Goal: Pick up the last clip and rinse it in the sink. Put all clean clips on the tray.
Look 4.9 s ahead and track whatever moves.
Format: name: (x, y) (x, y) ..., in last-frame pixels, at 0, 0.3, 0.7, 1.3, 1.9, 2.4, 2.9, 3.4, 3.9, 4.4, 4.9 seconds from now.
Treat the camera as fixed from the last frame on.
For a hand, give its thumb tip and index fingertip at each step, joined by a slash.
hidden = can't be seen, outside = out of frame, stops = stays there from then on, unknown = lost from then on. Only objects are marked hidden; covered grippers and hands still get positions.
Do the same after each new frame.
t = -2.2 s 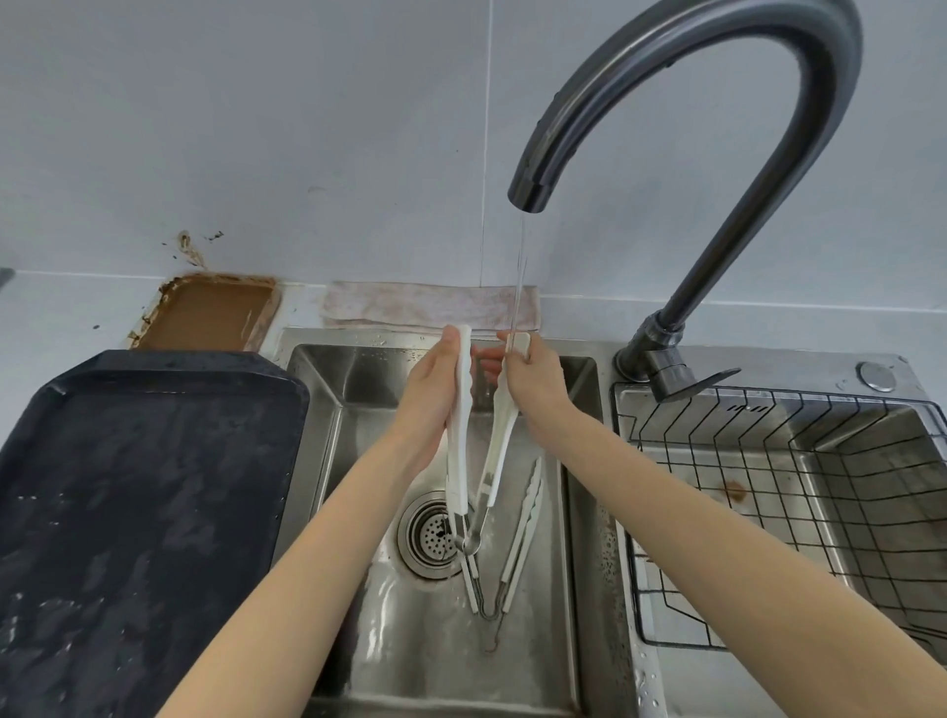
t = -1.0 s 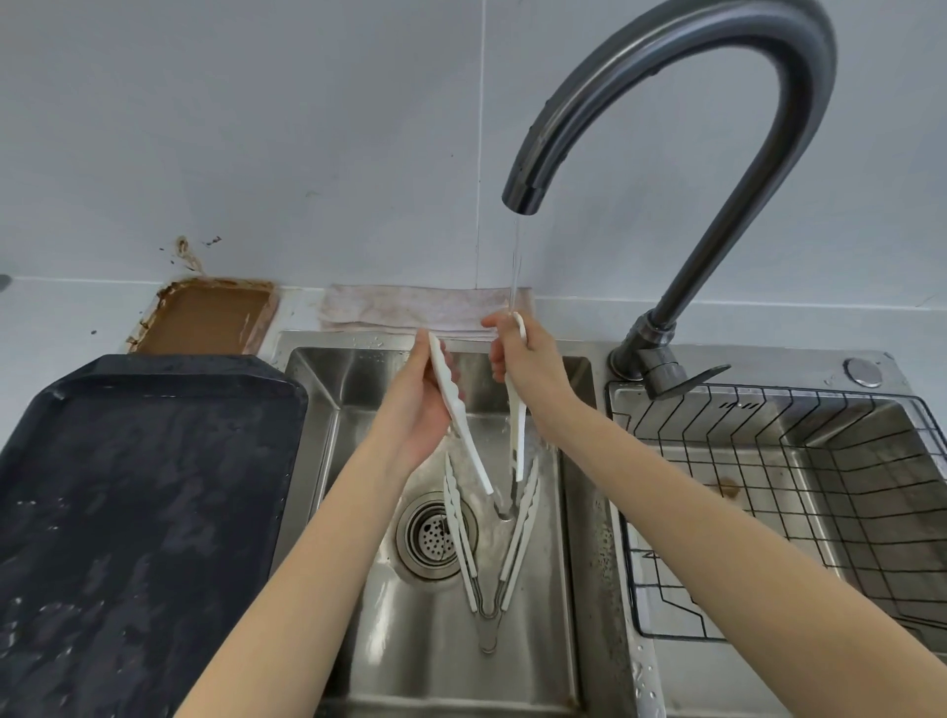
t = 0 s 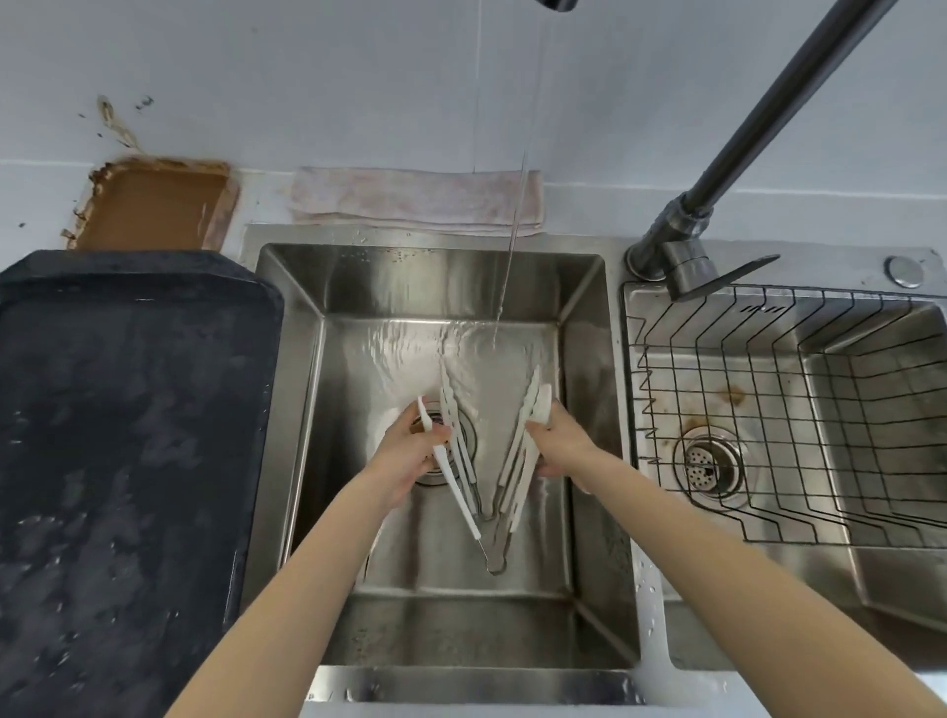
white tongs: (487, 477) (486, 488) (486, 489) (485, 504) (484, 503) (485, 478) (507, 375) (527, 330) (527, 322) (523, 346) (521, 330)
two nested white tongs: (490, 444) (490, 444) (490, 444) (490, 444) (488, 448) (485, 420) (529, 312) (561, 267) (559, 260) (523, 292) (501, 277)
left hand: (448, 435)/(442, 401) (439, 445)/(431, 414) (448, 446)/(442, 428) (466, 457)/(444, 448) (479, 463)/(443, 446) (473, 443)/(469, 423) (518, 256)/(499, 244) (560, 179)/(546, 167) (568, 123)/(537, 110) (439, 180)/(441, 212) (411, 212)/(402, 231)
right hand: (531, 419)/(532, 399) (533, 439)/(539, 424) (528, 443)/(540, 440) (507, 451)/(544, 446) (498, 463)/(540, 438) (496, 431)/(533, 412) (532, 357)/(540, 325) (539, 317)/(557, 296) (541, 302)/(562, 273) (534, 293)/(554, 269) (488, 142)/(493, 97)

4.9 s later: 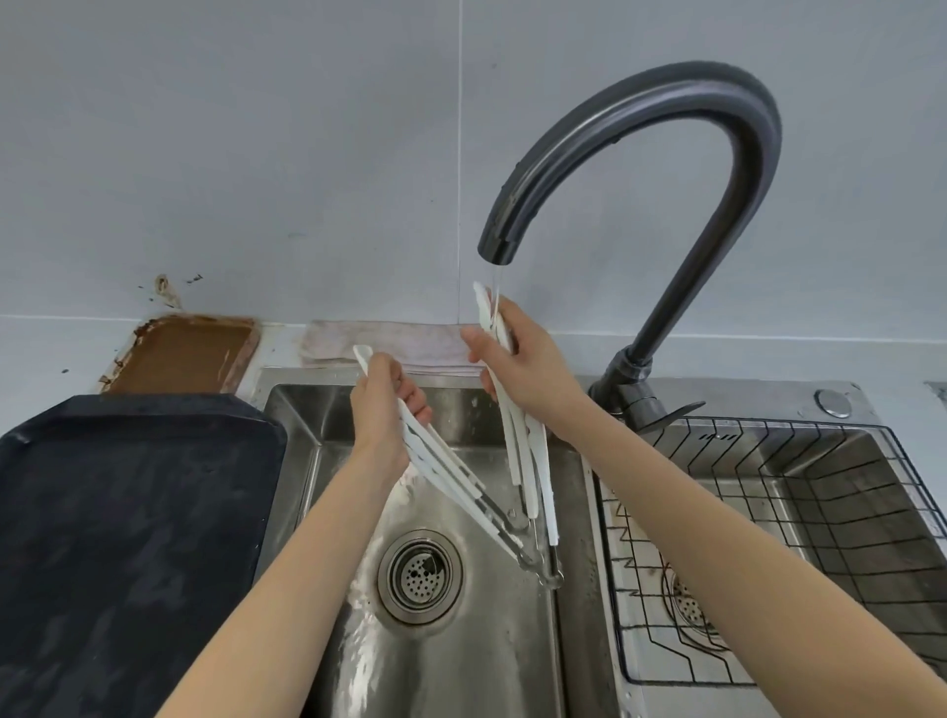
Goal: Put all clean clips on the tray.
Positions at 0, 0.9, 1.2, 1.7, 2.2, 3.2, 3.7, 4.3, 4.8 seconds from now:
white tongs: (494, 468) (506, 468) (508, 480) (495, 502) (477, 477) (487, 474) (484, 491) (492, 569) (493, 580)
two nested white tongs: (475, 423) (516, 429) (516, 432) (504, 439) (471, 414) (481, 416) (480, 431) (494, 511) (488, 519)
left hand: (403, 368)/(394, 386) (497, 321)/(508, 291) (497, 307)/(484, 272) (479, 417)/(478, 418) (443, 389)/(437, 406) (452, 388)/(443, 404) (455, 397)/(444, 415) (479, 499)/(466, 482) (472, 501)/(462, 505)
right hand: (462, 324)/(467, 289) (560, 370)/(559, 359) (582, 371)/(577, 356) (566, 370)/(560, 355) (628, 360)/(623, 344) (668, 383)/(663, 382) (556, 411)/(614, 377) (507, 514)/(506, 517) (510, 505)/(515, 507)

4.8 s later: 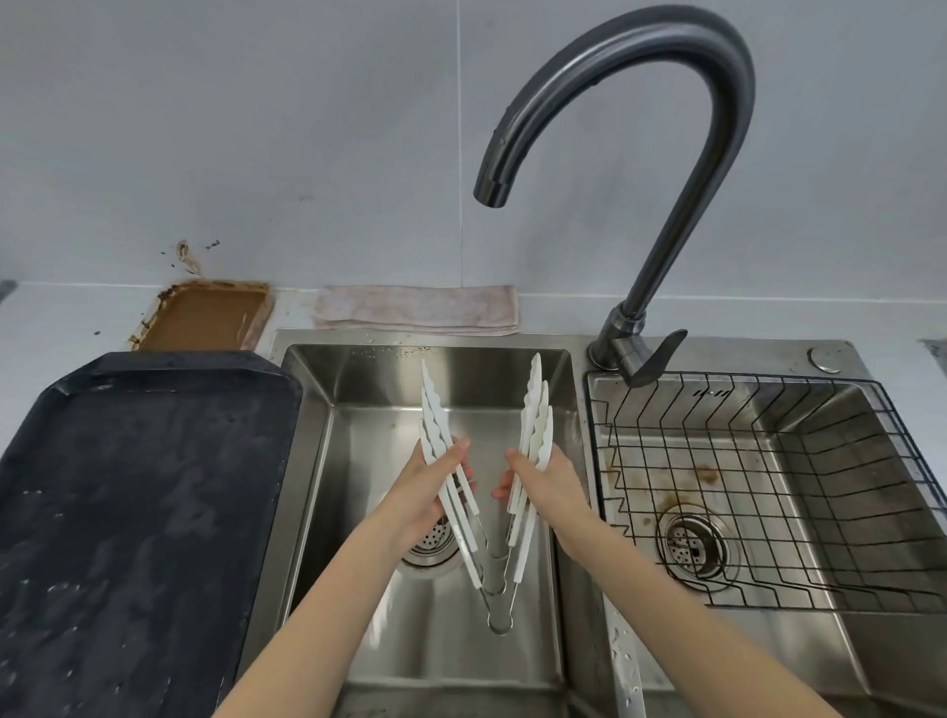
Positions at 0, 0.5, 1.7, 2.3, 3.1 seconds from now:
white tongs: (493, 514) (491, 523) (168, 561) (166, 543) (162, 541)
two nested white tongs: (488, 460) (484, 467) (178, 495) (179, 480) (176, 481)
left hand: (473, 443)/(464, 447) (464, 460)/(458, 447) (145, 465)/(153, 471) (136, 461)/(139, 462) (117, 461)/(122, 432)
right hand: (509, 448)/(513, 451) (501, 452)/(506, 460) (188, 501)/(193, 495) (196, 491)/(249, 472) (216, 472)/(251, 427)

